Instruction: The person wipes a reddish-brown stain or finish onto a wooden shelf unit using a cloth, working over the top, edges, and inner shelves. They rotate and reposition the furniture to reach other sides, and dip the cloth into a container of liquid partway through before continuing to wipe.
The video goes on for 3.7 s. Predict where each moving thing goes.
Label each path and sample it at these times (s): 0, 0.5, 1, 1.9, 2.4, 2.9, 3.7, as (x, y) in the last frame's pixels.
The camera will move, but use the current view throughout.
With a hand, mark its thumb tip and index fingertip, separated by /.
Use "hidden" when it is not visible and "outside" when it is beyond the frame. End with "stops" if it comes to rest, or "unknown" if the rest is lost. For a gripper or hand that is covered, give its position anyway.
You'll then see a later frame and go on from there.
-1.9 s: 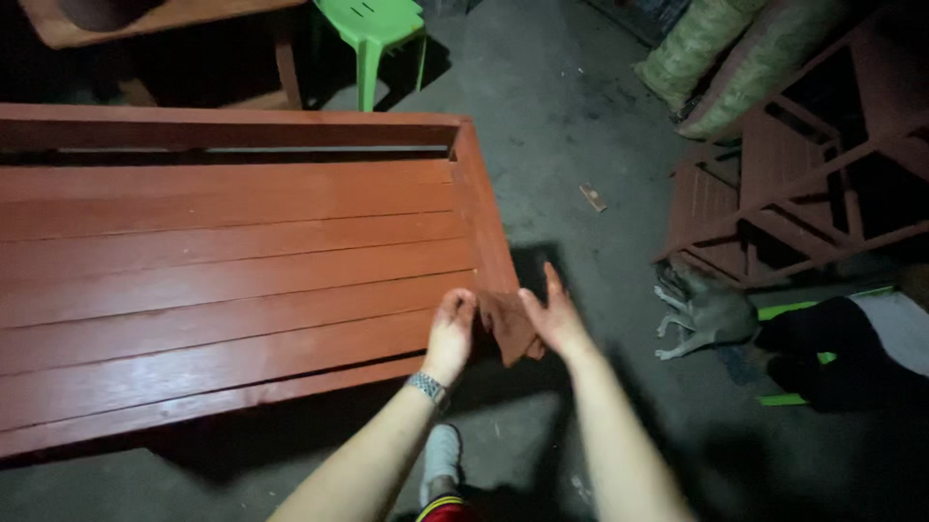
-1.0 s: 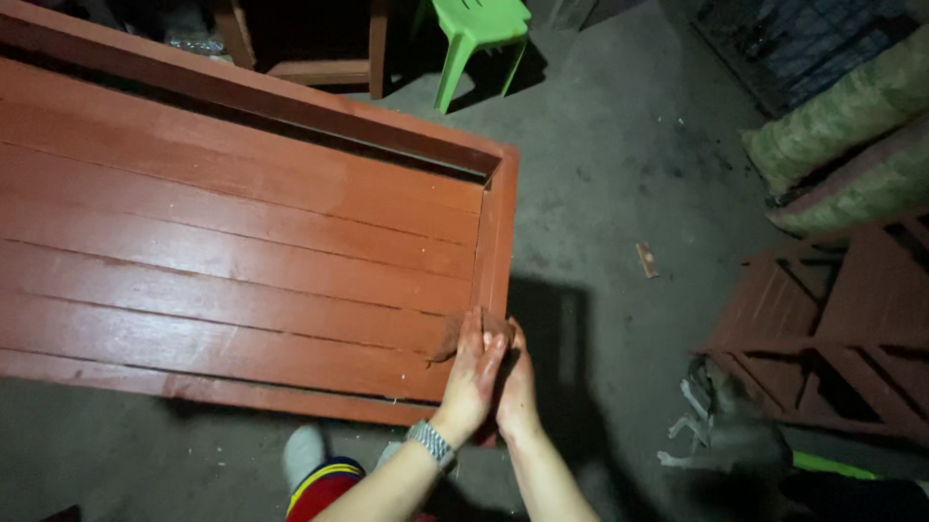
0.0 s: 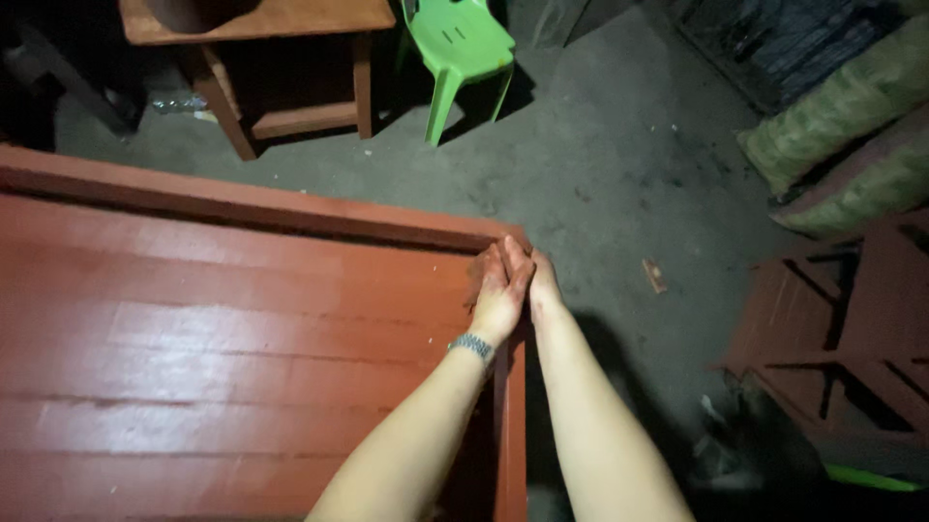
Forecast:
reddish-brown cloth: (493, 267) (497, 299) (493, 390) outside (420, 490) (484, 397) (441, 383)
left hand: (530, 263)/(497, 242) (526, 317)/(489, 295) (538, 440)/(491, 394) outside/(509, 488) (378, 445)/(384, 417) (222, 503)/(268, 491) (192, 472)/(232, 463)
right hand: (512, 242)/(503, 247) (501, 301)/(494, 300) (495, 398)/(493, 389) outside/(527, 493) (435, 497)/(459, 440) (446, 422)/(478, 386) (437, 403)/(429, 356)

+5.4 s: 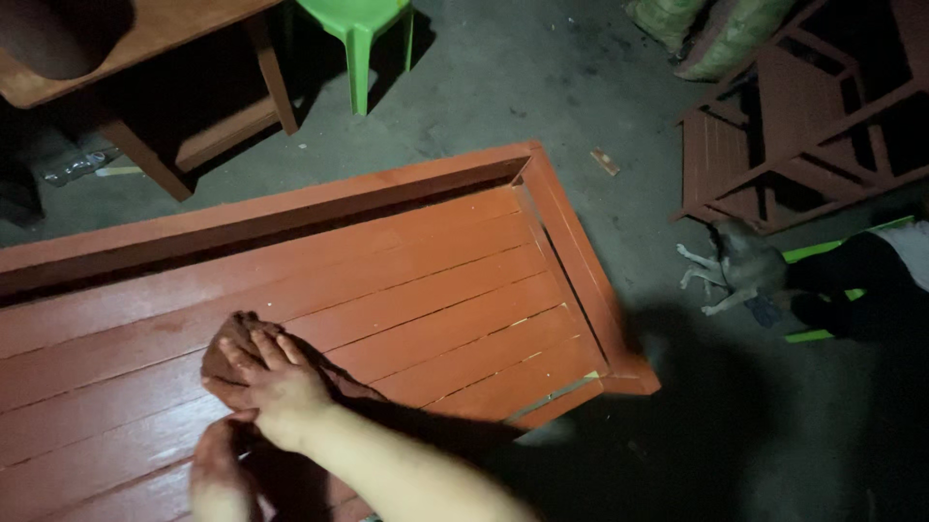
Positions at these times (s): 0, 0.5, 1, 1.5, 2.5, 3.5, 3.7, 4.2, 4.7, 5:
reddish-brown cloth: (244, 355) (521, 250) (349, 278) (439, 244) (307, 279) (89, 326) (76, 324) (159, 299) (227, 361) (91, 433)
left hand: (221, 423)/(252, 412) (255, 404)/(278, 395) (242, 409)/(266, 397) (228, 401)/(256, 392) (198, 452)/(229, 429) outside/(139, 508) outside/(144, 510) outside/(148, 511) outside/(156, 489) outside
right hand: (246, 393)/(230, 371) (510, 253)/(524, 227) (355, 289)/(344, 269) (430, 262)/(432, 247) (283, 300)/(263, 255) (58, 364)/(42, 336) (53, 356)/(43, 325) (137, 282)/(120, 235) (197, 378)/(195, 317) (65, 451)/(53, 396)

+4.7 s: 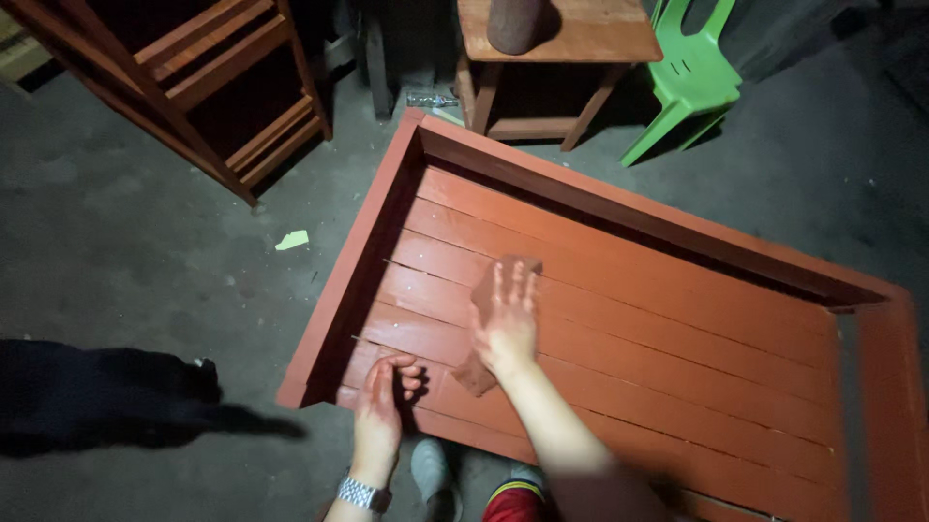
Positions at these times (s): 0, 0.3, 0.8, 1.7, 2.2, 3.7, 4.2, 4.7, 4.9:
reddish-brown cloth: (496, 307) (391, 293) (494, 323) (738, 447) (450, 358) outside (615, 519) (645, 456) (660, 387)
reddish-brown wooden shelf unit with top rails: (595, 334) (595, 334) (595, 334) (595, 334) (595, 334) (595, 334) (595, 334) (567, 288) (572, 261)
left hand: (382, 366)/(408, 361) (348, 388)/(375, 383) (388, 349)/(413, 352) (450, 395)/(472, 398) (330, 393)/(363, 391) (472, 449)/(479, 453) (481, 427)/(485, 426) (508, 360)/(505, 371) (531, 291)/(518, 292)
right hand: (469, 305)/(499, 263) (374, 294)/(388, 255) (481, 340)/(492, 291) (716, 442)/(750, 410) (418, 392)/(434, 339) outside/(650, 484) outside/(647, 475) (674, 454)/(681, 411) (692, 386)/(701, 348)

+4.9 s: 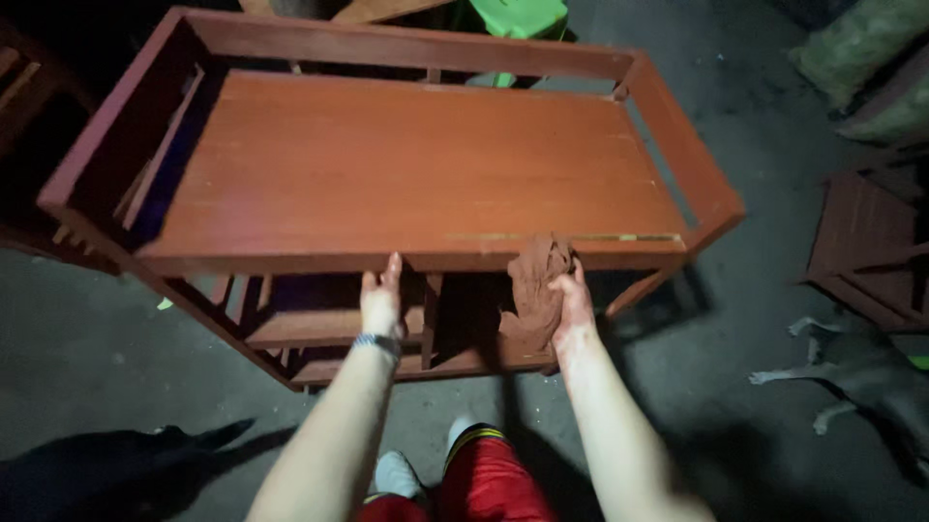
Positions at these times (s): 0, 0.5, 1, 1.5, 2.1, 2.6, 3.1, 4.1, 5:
reddish-brown cloth: (534, 296) (501, 279) (452, 225) (445, 267) (443, 201) (441, 286) (455, 201) (503, 261) (356, 280)
reddish-brown wooden shelf unit with top rails: (406, 210) (412, 187) (395, 178) (410, 193) (412, 191) (422, 199) (421, 185) (468, 194) (471, 206)
left hand: (395, 252)/(390, 258) (386, 192)/(376, 191) (392, 216)/(384, 207) (418, 285)/(407, 264) (433, 289)/(423, 276) (442, 298)/(429, 272) (432, 302)/(419, 288) (298, 275)/(273, 259) (312, 296)/(289, 276)
right hand: (555, 284)/(560, 248) (519, 269)/(504, 239) (447, 196)/(438, 181) (437, 245)/(443, 238) (454, 190)/(441, 171) (447, 281)/(442, 267) (464, 195)/(457, 174) (508, 260)/(504, 241) (324, 301)/(315, 269)

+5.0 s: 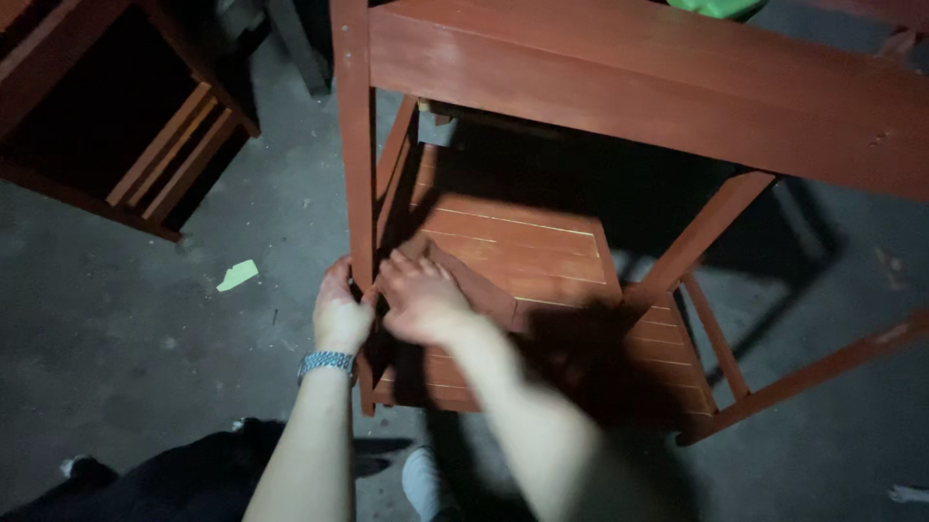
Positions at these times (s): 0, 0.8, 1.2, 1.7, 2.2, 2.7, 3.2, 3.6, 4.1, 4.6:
reddish-brown cloth: (443, 283) (462, 290) (551, 293) (436, 294) (595, 291) (484, 277) (469, 269) (495, 270) (458, 253) (568, 266)
left hand: (378, 287)/(354, 256) (391, 296)/(379, 260) (391, 298)/(377, 261) (382, 306)/(364, 271) (382, 304)/(365, 271) (382, 298)/(364, 276) (385, 296)/(365, 264) (385, 292)/(366, 263) stops
right hand: (398, 303)/(392, 259) (419, 298)/(422, 281) (520, 309)/(525, 288) (398, 290)/(400, 277) (568, 307)/(575, 286) (464, 302)/(463, 284) (439, 278)/(440, 266) (482, 278)/(479, 257) (433, 260)/(437, 240) (550, 255)/(557, 239)

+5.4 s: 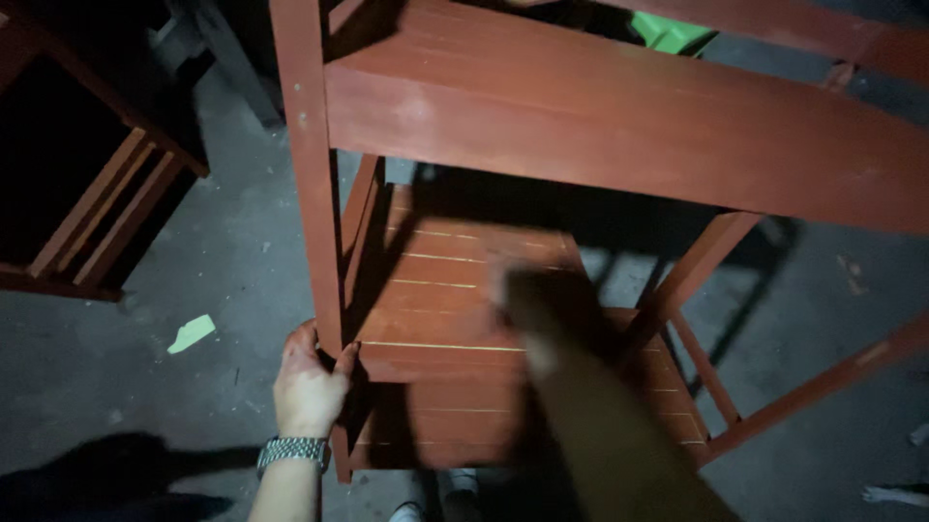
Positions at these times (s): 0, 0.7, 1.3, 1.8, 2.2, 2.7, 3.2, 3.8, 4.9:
reddish-brown cloth: (511, 287) (393, 307) (471, 303) (568, 334) (614, 418) (660, 489) (664, 400) (618, 319) (641, 458)
reddish-brown wooden shelf unit with top rails: (581, 246) (576, 240) (578, 238) (573, 240) (561, 245) (550, 249) (577, 245) (603, 240) (610, 349)
left hand: (354, 347)/(322, 321) (345, 353)/(322, 321) (345, 342)/(319, 309) (322, 347)/(309, 308) (327, 327)/(308, 300) (335, 318)/(316, 286) (330, 324)/(311, 285) (327, 327)/(310, 306) (604, 336)/(587, 341)
right hand: (489, 270)/(490, 268) (387, 313)/(380, 301) (435, 331)/(441, 299) (552, 340)/(549, 312) (627, 435)/(627, 405) (636, 450)/(643, 419) (659, 372)/(659, 349) (625, 289)/(623, 264) (648, 360)/(639, 336)

